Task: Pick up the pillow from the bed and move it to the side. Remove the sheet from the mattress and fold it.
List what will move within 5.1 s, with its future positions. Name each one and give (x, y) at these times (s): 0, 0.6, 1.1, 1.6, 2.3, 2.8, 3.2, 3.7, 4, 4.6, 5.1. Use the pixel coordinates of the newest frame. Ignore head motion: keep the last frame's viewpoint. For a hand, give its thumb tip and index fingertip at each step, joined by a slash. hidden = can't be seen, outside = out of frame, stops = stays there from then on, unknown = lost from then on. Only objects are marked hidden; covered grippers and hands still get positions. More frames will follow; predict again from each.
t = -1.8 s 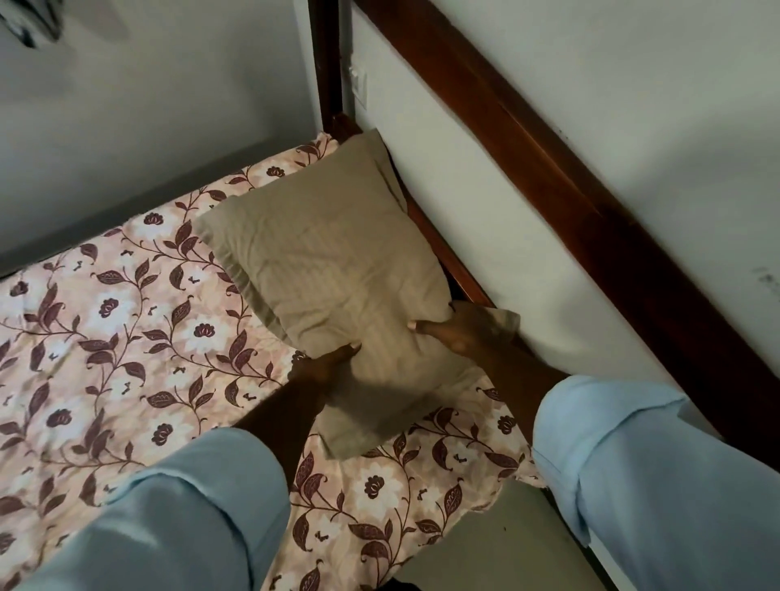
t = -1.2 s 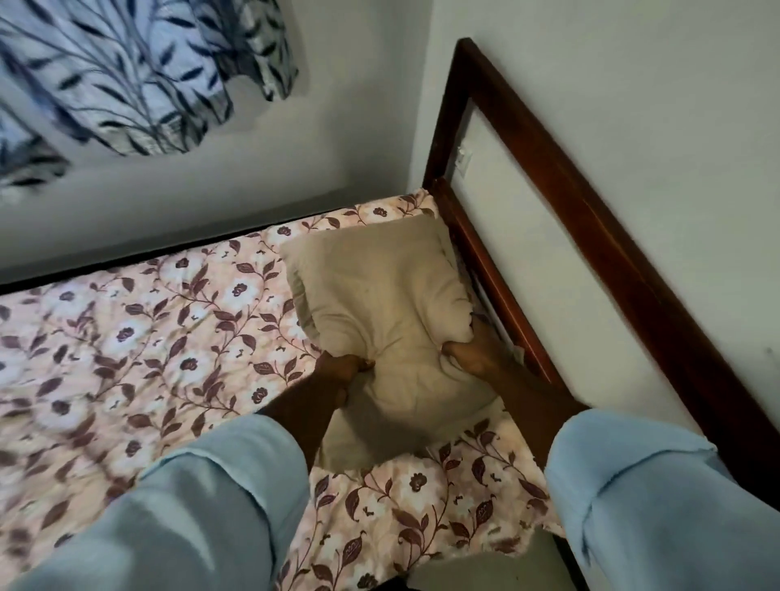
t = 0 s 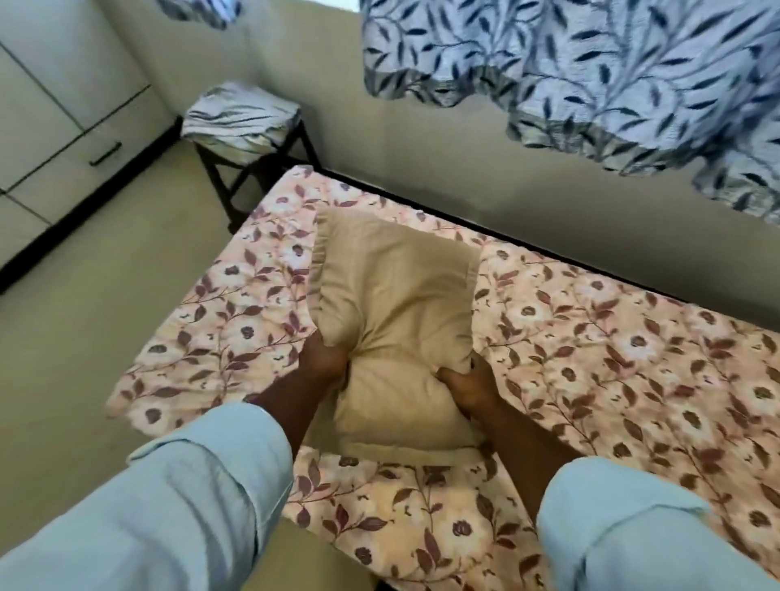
tan pillow: (395, 335) (270, 284) (258, 299) (325, 315) stops
pink floral bed sheet: (548, 384) (548, 384) (548, 384) (548, 384) (548, 384) (548, 384) (548, 384) (574, 390) (587, 388) (556, 380) (516, 378)
left hand: (349, 350)/(327, 334) (241, 309)/(210, 303) (303, 337)/(283, 328) (436, 347)/(419, 338) (710, 483)/(685, 467) (722, 537)/(711, 502) (704, 511)/(715, 503) (719, 513)/(710, 510) (734, 507)/(725, 509) (665, 462)/(676, 465) (591, 465)/(601, 466)
right hand: (431, 370)/(455, 356) (302, 314)/(339, 304) (322, 321)/(324, 332) (466, 353)/(472, 356) (743, 536)/(747, 531) (774, 578)/outside (765, 589)/outside (763, 582)/(779, 573) (747, 534)/(774, 509) (695, 458)/(681, 445) (604, 405)/(608, 392)

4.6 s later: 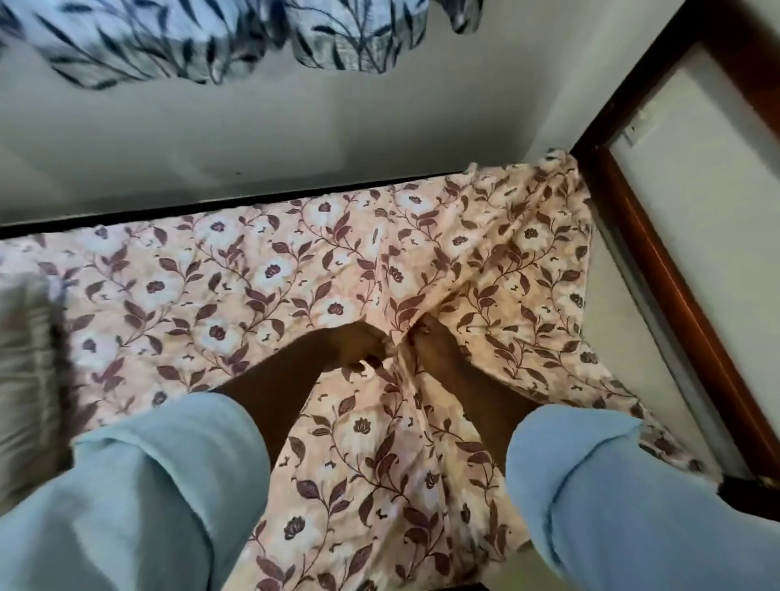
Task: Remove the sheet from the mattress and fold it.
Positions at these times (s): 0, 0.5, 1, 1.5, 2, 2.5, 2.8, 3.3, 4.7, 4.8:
pink floral bed sheet: (305, 329) (283, 348) (250, 350) (260, 353) (256, 348) (244, 364) (226, 368) (203, 370) (215, 377) (216, 376)
left hand: (382, 358)/(388, 357) (296, 420)/(305, 415) (227, 391)/(216, 360) (227, 359)/(235, 360) (262, 354)/(262, 352) (215, 388)/(205, 354) (183, 352)/(193, 355) (210, 331)/(221, 343) (227, 364)/(236, 364) (222, 364)/(232, 358)
right hand: (414, 333)/(405, 328) (299, 346)/(313, 325) (185, 320)/(174, 332) (310, 332)/(311, 316) (262, 370)/(261, 341) (277, 341)/(261, 347) (290, 332)/(278, 338) (224, 395)/(239, 326) (319, 340)/(319, 324) (319, 348)/(324, 330)

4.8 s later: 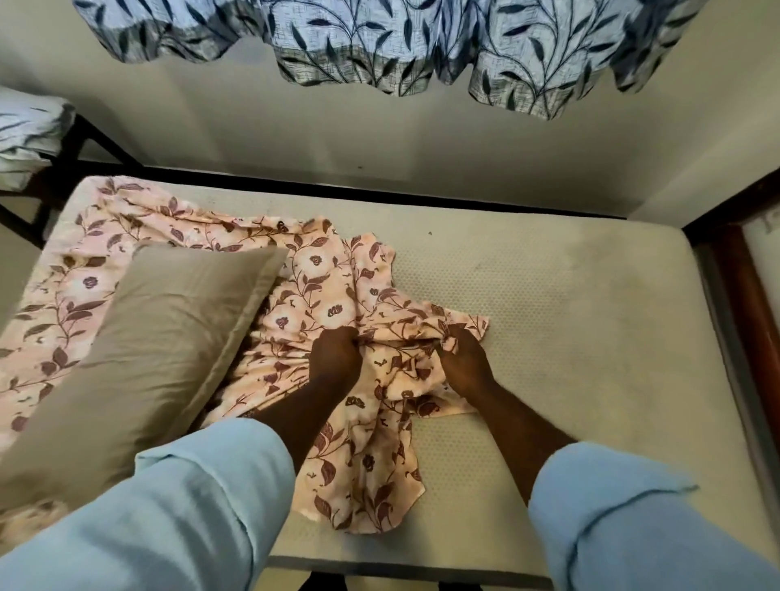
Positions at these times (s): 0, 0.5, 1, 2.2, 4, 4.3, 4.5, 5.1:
tan pillow: (156, 359) (156, 359) (156, 359) (156, 359) (286, 383) (256, 371) (215, 354) (66, 344)
pink floral bed sheet: (299, 341) (322, 349) (363, 339) (493, 342) (465, 330) stops
left hand: (354, 338)/(360, 335) (402, 332)/(415, 330) (427, 358)/(416, 333) (502, 375)/(501, 389) (289, 393)/(269, 386) (247, 391)/(228, 380) (198, 382)/(180, 366) outside
right hand: (435, 348)/(440, 333) (397, 375)/(407, 348) (458, 345)/(464, 338) (548, 372)/(554, 362) (367, 379)/(401, 377) (327, 359)/(363, 352) (278, 342)/(322, 333) (70, 343)/(128, 336)

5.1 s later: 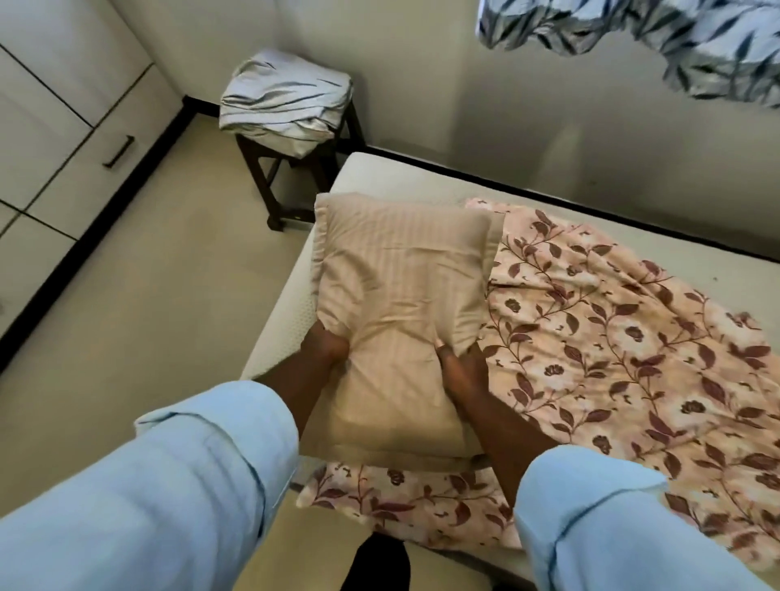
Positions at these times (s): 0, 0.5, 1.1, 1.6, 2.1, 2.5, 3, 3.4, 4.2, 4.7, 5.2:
tan pillow: (396, 329) (358, 319) (352, 321) (336, 313) stops
pink floral bed sheet: (597, 372) (597, 372) (597, 372) (597, 372) (597, 372) (621, 391) (623, 390) (610, 390) (664, 405) outside outside
left hand: (340, 350)/(334, 328) (306, 336)/(287, 310) (364, 349)/(343, 330) (488, 407)/(467, 389) (598, 490)/(576, 482) (620, 542)/(604, 524) (636, 548)/(626, 531) (612, 542)/(612, 526) (680, 505)/(668, 506) outside/(749, 454) outside
right hand: (437, 338)/(462, 337) (367, 338)/(393, 334) (397, 348)/(404, 358) (521, 411)/(521, 415) (621, 520)/(626, 514) (644, 539)/(648, 552) (655, 515)/(643, 512) (661, 519)/(647, 512) (688, 534)/(681, 522) outside outside

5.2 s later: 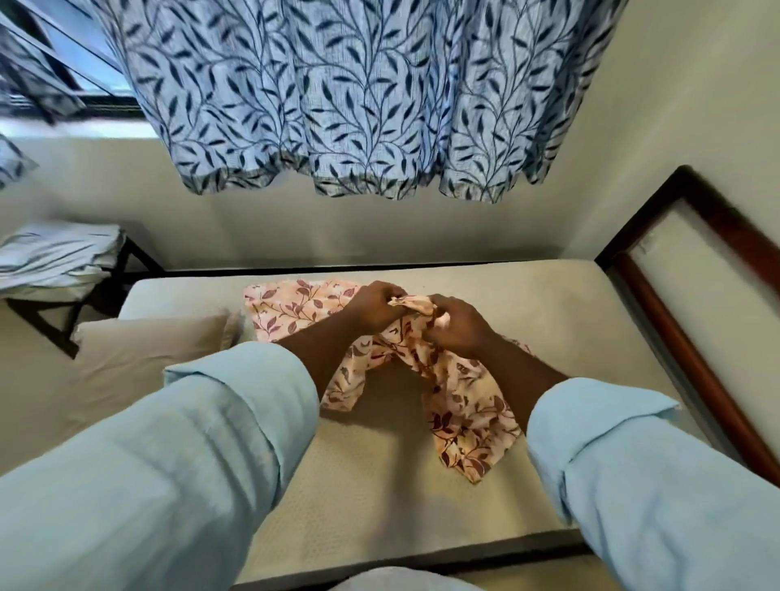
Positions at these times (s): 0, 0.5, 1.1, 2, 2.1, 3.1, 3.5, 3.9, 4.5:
pink floral bed sheet: (402, 341) (404, 327) (417, 312) (391, 334) (392, 336) (398, 344) (401, 347) (401, 352) (398, 357)
left hand: (413, 306)/(407, 298) (374, 290)/(373, 279) (311, 277)/(310, 270) (358, 284)/(365, 286) (369, 290)/(377, 292) (310, 274)/(315, 275) (316, 278)/(314, 275) (303, 269)/(308, 255) (261, 234)/(269, 233)
right hand: (420, 330)/(421, 306) (432, 278)/(422, 283) (522, 248)/(522, 245) (404, 295)/(400, 293) (385, 297)/(384, 295) (428, 306)/(424, 314) (432, 316)/(430, 321) (421, 327)/(422, 329) (465, 369)/(466, 349)

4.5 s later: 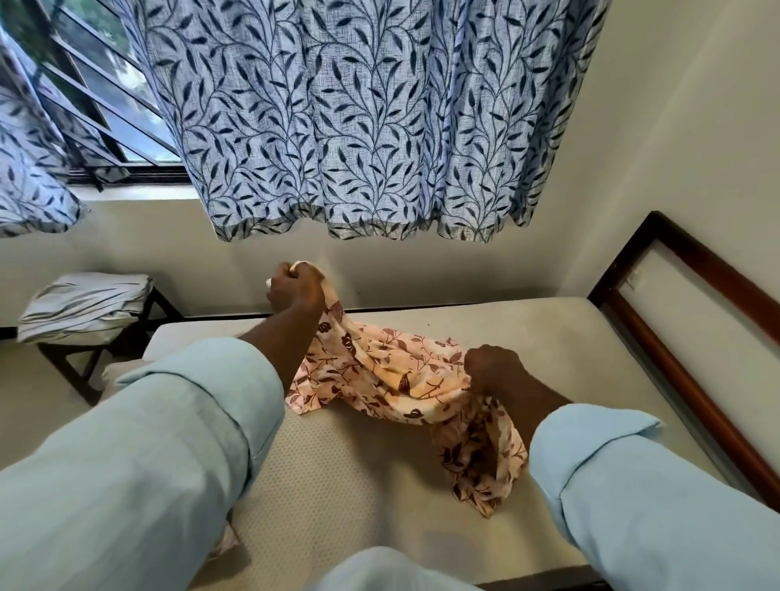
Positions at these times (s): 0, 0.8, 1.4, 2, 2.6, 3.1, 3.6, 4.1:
pink floral bed sheet: (408, 380) (411, 366) (404, 354) (399, 359) (404, 367) (392, 351) stops
left hand: (296, 268)/(301, 269) (408, 325)/(403, 312) (341, 279)/(345, 280) (353, 294)/(357, 292) (393, 306)/(393, 311) (355, 278)/(359, 290) (347, 267)/(353, 286) (305, 264)/(304, 273)
right hand: (470, 384)/(469, 367) (411, 313)/(419, 301) (434, 359)/(440, 361) (425, 314)/(418, 312) (403, 315)/(415, 327) (435, 336)/(434, 341) (426, 348)/(444, 322) (486, 351)/(486, 347)

